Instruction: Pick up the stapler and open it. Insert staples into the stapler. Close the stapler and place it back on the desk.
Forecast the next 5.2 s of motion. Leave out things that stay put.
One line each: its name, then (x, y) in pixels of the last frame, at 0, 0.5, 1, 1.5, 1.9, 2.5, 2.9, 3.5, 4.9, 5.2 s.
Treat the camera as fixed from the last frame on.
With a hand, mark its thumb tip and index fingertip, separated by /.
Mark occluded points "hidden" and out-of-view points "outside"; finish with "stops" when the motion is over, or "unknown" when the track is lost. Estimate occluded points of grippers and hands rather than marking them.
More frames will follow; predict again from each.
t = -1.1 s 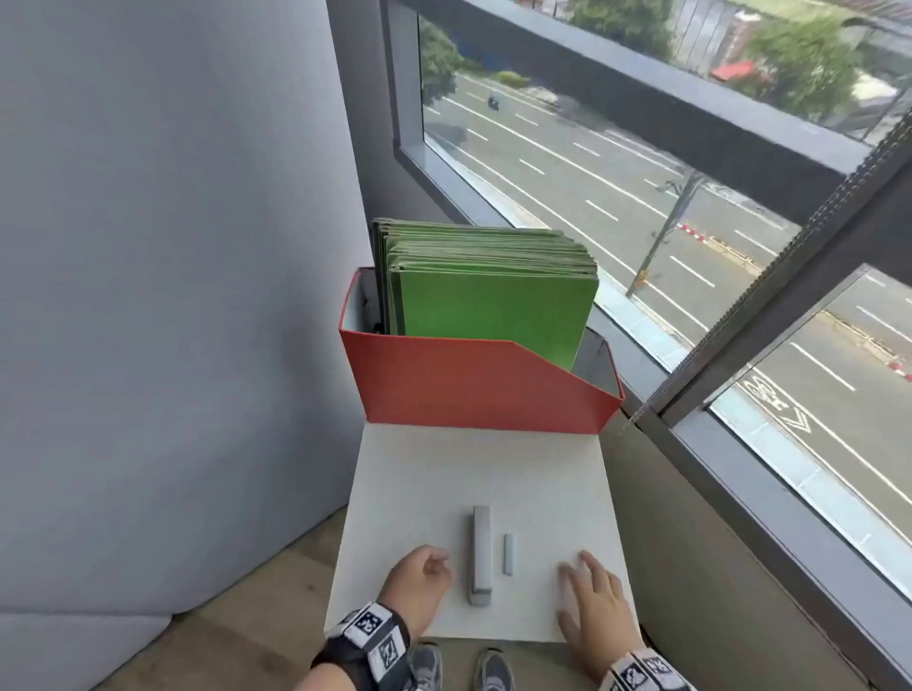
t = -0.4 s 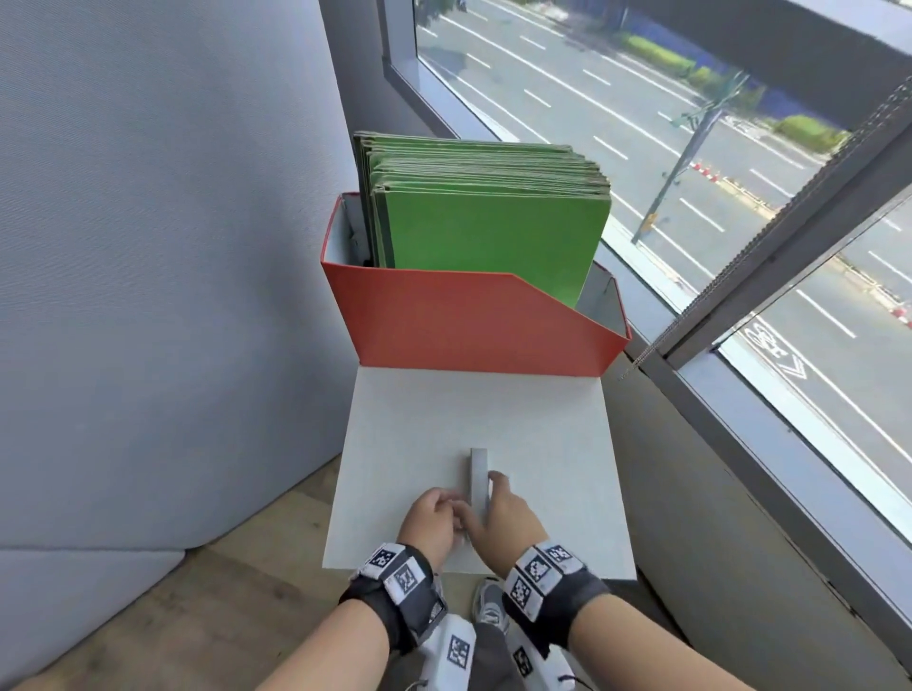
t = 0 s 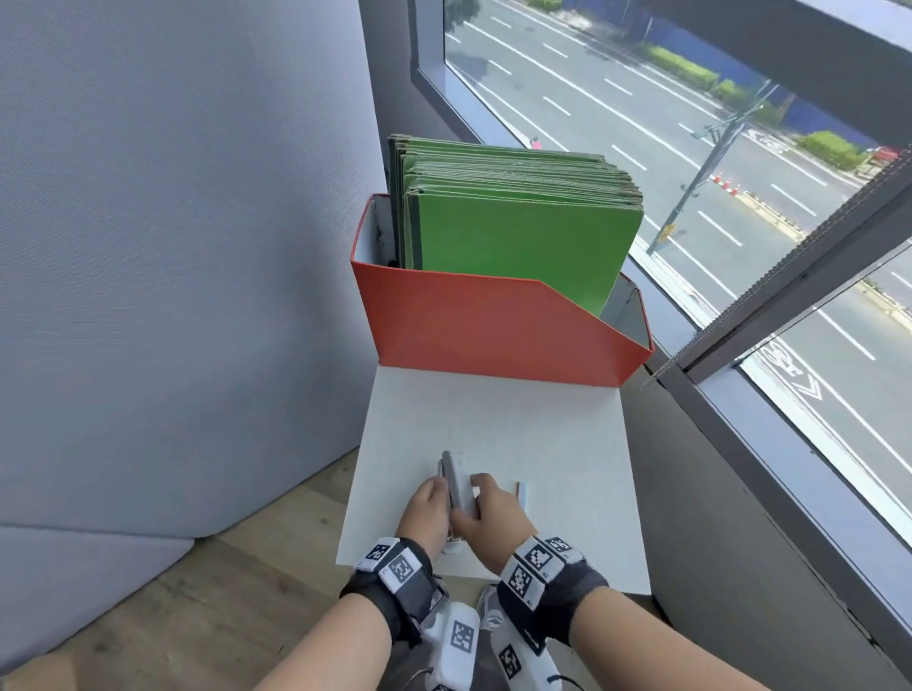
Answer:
grey stapler: (457, 489) (445, 488) (468, 476) (454, 457) (453, 453) (451, 452) (447, 456) (491, 490) (474, 476) (468, 451)
left hand: (442, 481)/(463, 488) (430, 475)/(452, 484) (448, 481)/(479, 487) (442, 454)/(470, 461) (445, 460)/(467, 455) (447, 467)/(469, 458) (446, 469)/(464, 456) (478, 500)/(504, 498) (475, 446)/(480, 465) (470, 430)/(469, 446)
right hand: (453, 502)/(470, 481) (476, 440)/(479, 443) (474, 390)/(493, 415) (515, 479)/(530, 470) (511, 490)/(514, 479) (467, 489)/(467, 473) (463, 494)/(458, 484) (514, 395)/(505, 401) (472, 515)/(472, 481) (480, 473)/(485, 445)

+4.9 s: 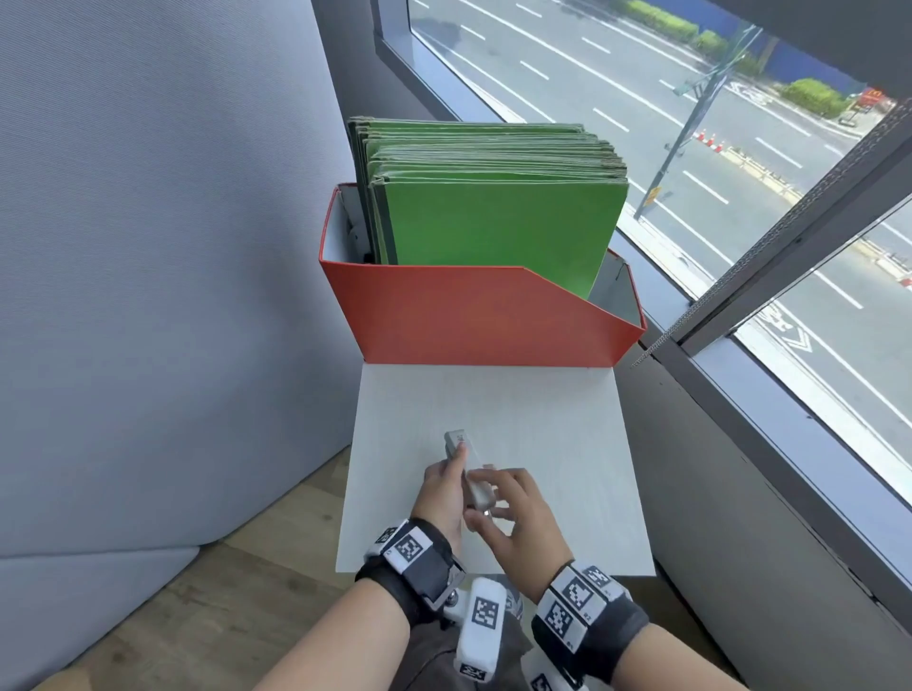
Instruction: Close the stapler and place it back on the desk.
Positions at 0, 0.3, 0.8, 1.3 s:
grey stapler: (469, 473) (461, 448) (552, 381) (560, 375)
left hand: (468, 443)/(475, 460) (461, 426)/(462, 442) (535, 373)/(519, 379) (541, 372)/(531, 381)
right hand: (469, 515)/(467, 480) (475, 471)/(478, 441) (579, 394)/(571, 371) (584, 387)/(580, 361)

